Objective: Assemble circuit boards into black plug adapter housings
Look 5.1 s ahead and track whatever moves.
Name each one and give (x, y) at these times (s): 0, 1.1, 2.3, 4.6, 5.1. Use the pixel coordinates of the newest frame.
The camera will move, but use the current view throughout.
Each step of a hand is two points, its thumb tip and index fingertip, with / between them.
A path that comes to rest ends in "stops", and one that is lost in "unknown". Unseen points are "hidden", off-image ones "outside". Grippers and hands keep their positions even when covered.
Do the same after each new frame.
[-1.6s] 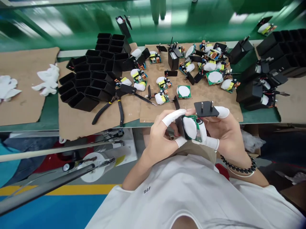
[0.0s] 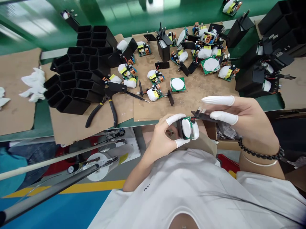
black adapter housing: (181, 128) (200, 106) (204, 108) outside outside
green circuit board with plug cap: (189, 128) (200, 103) (216, 107) hidden hidden
green circuit board with plug cap: (232, 7) (232, 7) (232, 7) (130, 24) outside
left hand: (188, 139)/(186, 118) (188, 121)/(181, 103) (216, 99)/(209, 97) (103, 119)/(102, 115) (85, 96)/(86, 97)
right hand: (206, 115)/(203, 103) (200, 115)/(205, 106) (205, 115)/(215, 95) (119, 20)/(123, 15) outside

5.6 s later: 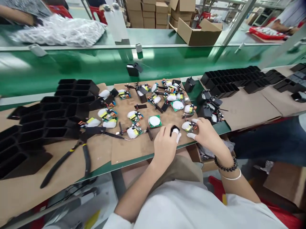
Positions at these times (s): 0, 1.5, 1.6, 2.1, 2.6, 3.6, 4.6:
black adapter housing: (175, 131) (178, 151) (177, 152) (178, 154) (177, 154) (183, 167) (163, 147)
green circuit board with plug cap: (189, 127) (191, 154) (191, 155) (191, 158) (188, 157) (185, 166) (195, 138)
left hand: (177, 135)/(177, 133) (182, 160)/(183, 137) (181, 160)/(183, 138) (179, 162)/(184, 141) (180, 162)/(183, 142) (182, 174)/(186, 153) (162, 154)/(165, 137)
right hand: (190, 133)/(189, 123) (188, 176)/(189, 143) (186, 175)/(188, 140) (186, 177)/(190, 148) (185, 172)/(183, 146) (188, 152)/(187, 151) (204, 131)/(204, 132)

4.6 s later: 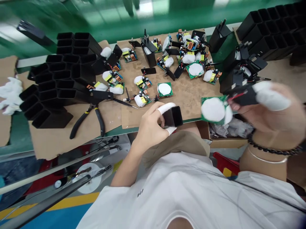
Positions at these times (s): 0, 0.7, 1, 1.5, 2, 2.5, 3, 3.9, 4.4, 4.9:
black adapter housing: (173, 117) (174, 123) (173, 122) (164, 121) (164, 132) (161, 132) (179, 131) (179, 128) (179, 115) (193, 104)
green circuit board with plug cap: (215, 110) (193, 90) (193, 90) (190, 122) (189, 128) (187, 128) (188, 130) (184, 128) (184, 110) (200, 101)
left hand: (171, 124)/(176, 106) (176, 131)/(176, 111) (179, 130)/(177, 109) (182, 128)/(180, 102) (179, 128)/(183, 107) (178, 129)/(183, 108) (175, 132)/(182, 111) (187, 140)/(184, 117) (181, 123)/(181, 104) (161, 125)/(151, 109)
right hand: (239, 93)/(233, 100) (203, 93)/(192, 85) (194, 93)/(194, 90) (187, 137)/(189, 109) (185, 139)/(185, 117) (184, 138)/(182, 119) (187, 138)/(184, 124) (195, 121)/(194, 115) (185, 117)/(182, 116) (200, 111)/(203, 103)

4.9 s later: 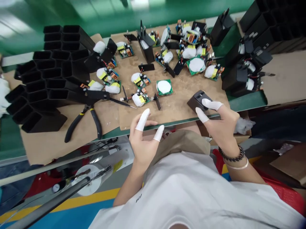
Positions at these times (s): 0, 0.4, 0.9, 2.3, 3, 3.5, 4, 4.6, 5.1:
black adapter housing: (198, 102) (199, 100) (197, 110) outside outside outside stops
black adapter housing: hidden hidden hidden hidden (56, 97) (145, 112) (143, 112) (148, 110) (169, 120)
green circuit board with plug cap: (164, 87) (164, 87) (164, 87) (164, 87) (164, 87) (164, 87) (164, 87) (187, 97) (183, 124)
left hand: (160, 125)/(150, 108) (186, 123)/(176, 102) (203, 116)/(187, 96) (146, 150)/(169, 127) (66, 99)/(66, 95) (149, 108)/(146, 108) (152, 116)/(139, 105) (155, 118)/(138, 101) (176, 127)/(168, 105)
right hand: (203, 109)/(207, 101) (194, 109)/(203, 101) (199, 105)/(186, 109) outside/(176, 1) unknown

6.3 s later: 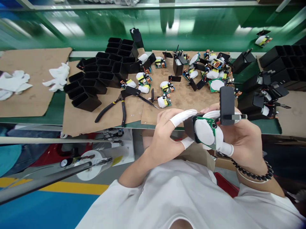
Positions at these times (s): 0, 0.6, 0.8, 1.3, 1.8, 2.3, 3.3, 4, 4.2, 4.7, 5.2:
black adapter housing: (190, 128) (188, 128) (189, 128) (195, 125) (192, 128) (188, 123) (196, 114) (205, 149) (206, 162) (214, 227) outside
green circuit board with plug cap: (206, 132) (203, 132) (201, 131) (193, 126) (196, 129) (189, 122) (197, 112) (201, 149) (201, 158) (201, 192) (208, 214)
left hand: (191, 130)/(196, 114) (190, 132)/(195, 115) (187, 131)/(193, 115) (194, 139)/(190, 114) (192, 141)/(192, 119) (185, 130)/(183, 115) (189, 130)/(180, 107) (199, 173)/(200, 139) (200, 180)/(199, 142) (192, 220)/(199, 165) outside/(209, 187)
right hand: (201, 143)/(206, 122) (200, 144)/(205, 121) (198, 141)/(202, 122) (200, 139)/(206, 103) (206, 126)/(204, 120) (191, 128)/(188, 121) (193, 122)/(194, 113) (211, 145)/(206, 139) (218, 157)/(206, 152) (223, 202)/(221, 173) (234, 226)/(237, 209)

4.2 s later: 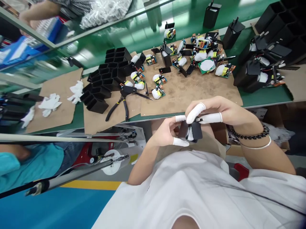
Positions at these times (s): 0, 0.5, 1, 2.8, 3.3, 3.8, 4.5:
black adapter housing: (188, 131) (194, 180) (207, 214) (157, 139) (163, 8) (182, 18) outside
green circuit board with plug cap: (191, 132) (193, 166) (202, 188) (167, 129) (165, 2) (183, 14) hidden
green circuit board with plug cap: (169, 33) (169, 33) (169, 33) (169, 33) (120, 39) (106, 40) (160, 40)
left hand: (192, 153)/(194, 123) (186, 186)/(192, 142) (195, 201)/(200, 157) (151, 122)/(168, 133) (113, 16)/(115, 25) (115, 43)/(111, 41) (157, 71)/(156, 40)
right hand: (196, 123)/(191, 124) (195, 154)/(204, 139) (209, 175)/(214, 163) (191, 136)/(183, 129) (171, 13)/(172, 10) (187, 9)/(188, 11) (151, 65)/(160, 56)

